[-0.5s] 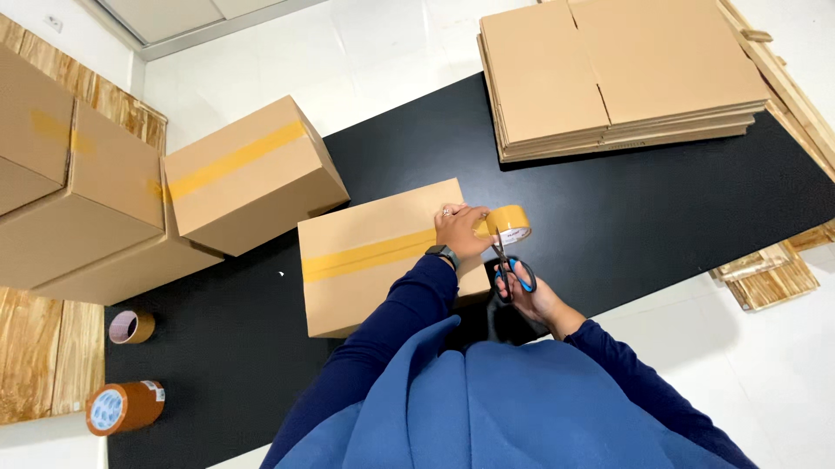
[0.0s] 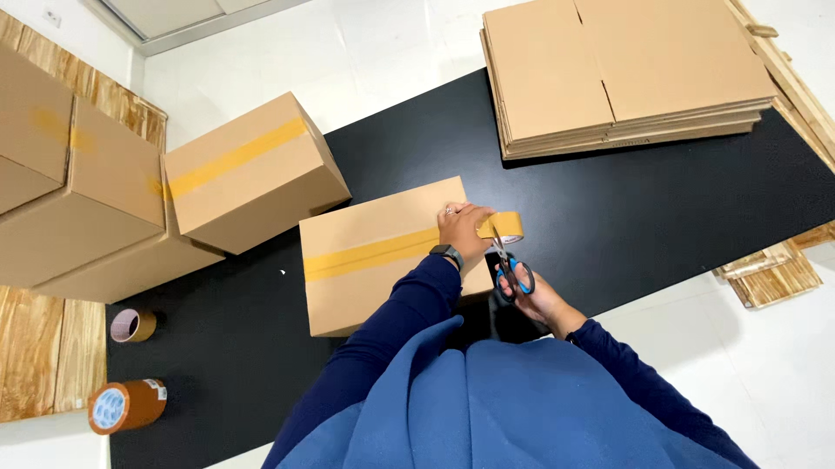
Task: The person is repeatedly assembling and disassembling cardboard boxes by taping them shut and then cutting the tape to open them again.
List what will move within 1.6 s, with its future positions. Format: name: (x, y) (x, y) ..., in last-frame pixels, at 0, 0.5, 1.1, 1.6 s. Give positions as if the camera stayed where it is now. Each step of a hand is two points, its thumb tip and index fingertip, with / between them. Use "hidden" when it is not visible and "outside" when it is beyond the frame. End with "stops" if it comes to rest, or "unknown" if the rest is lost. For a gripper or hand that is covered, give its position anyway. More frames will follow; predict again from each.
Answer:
left hand: (493, 242)/(493, 213) (492, 241)/(490, 204) (492, 239)/(487, 199) (489, 240)/(472, 190)
right hand: (516, 260)/(501, 268) (526, 254)/(507, 265) (517, 250)/(495, 259) (504, 248)/(491, 257)

